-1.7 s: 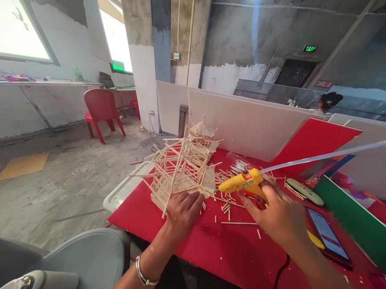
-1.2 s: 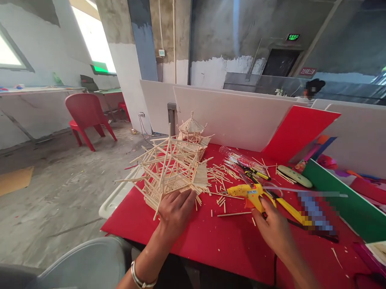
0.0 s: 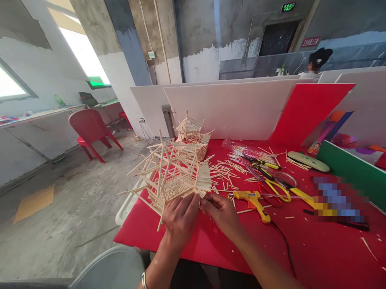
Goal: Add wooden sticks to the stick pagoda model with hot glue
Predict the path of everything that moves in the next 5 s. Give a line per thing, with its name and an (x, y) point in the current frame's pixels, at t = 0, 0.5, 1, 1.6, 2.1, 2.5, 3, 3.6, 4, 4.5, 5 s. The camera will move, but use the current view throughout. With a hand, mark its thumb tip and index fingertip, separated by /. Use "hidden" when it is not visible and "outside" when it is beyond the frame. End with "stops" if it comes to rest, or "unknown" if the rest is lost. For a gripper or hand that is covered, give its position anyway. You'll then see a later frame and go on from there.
short wooden stick: hidden hidden hidden (188, 237) (190, 221) (194, 214) (195, 198) (196, 195) stops
left hand: (196, 204)/(201, 196) (195, 205)/(201, 196) (196, 204)/(202, 196) (196, 232)/(195, 223) (201, 219)/(199, 216) (199, 213)/(195, 214) (198, 203)/(196, 200) (199, 200)/(196, 199) stops

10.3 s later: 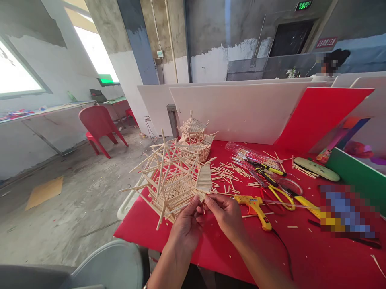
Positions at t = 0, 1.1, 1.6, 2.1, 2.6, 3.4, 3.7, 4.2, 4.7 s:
right hand: (206, 197)/(202, 203) (206, 197)/(203, 205) (206, 197)/(203, 205) (212, 199)/(210, 209) (214, 204)/(210, 207) (207, 205)/(201, 204) (204, 204)/(199, 204) stops

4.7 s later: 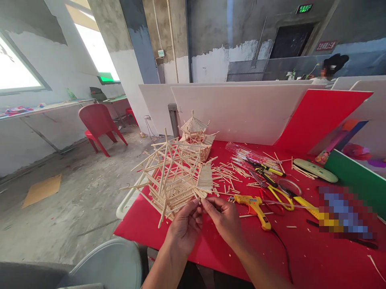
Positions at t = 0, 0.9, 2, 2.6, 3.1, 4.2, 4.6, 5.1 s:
right hand: (204, 201)/(198, 201) (202, 202)/(197, 203) (207, 198)/(201, 204) (207, 199)/(202, 203) (207, 199)/(202, 204) (214, 196)/(210, 187) (210, 198)/(202, 186) (208, 199)/(199, 189)

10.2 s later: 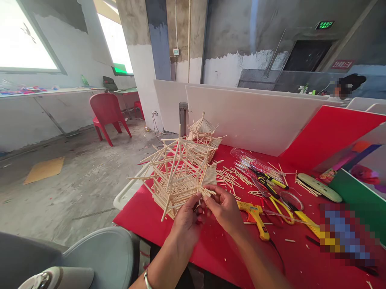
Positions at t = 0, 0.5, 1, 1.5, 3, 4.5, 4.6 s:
yellow hot glue gun: (253, 213) (253, 213) (253, 213) (253, 213) (251, 210) (255, 191) (240, 186)
left hand: (201, 194)/(199, 198) (200, 194)/(199, 198) (202, 194)/(201, 197) (202, 199)/(202, 197) (205, 199)/(201, 197) (204, 203)/(200, 199) (204, 202)/(201, 199)
right hand: (204, 195)/(202, 188) (204, 196)/(202, 188) (206, 195)/(203, 189) (210, 199)/(203, 188) (256, 212)/(256, 213) (240, 203)/(258, 201) (232, 197)/(247, 191)

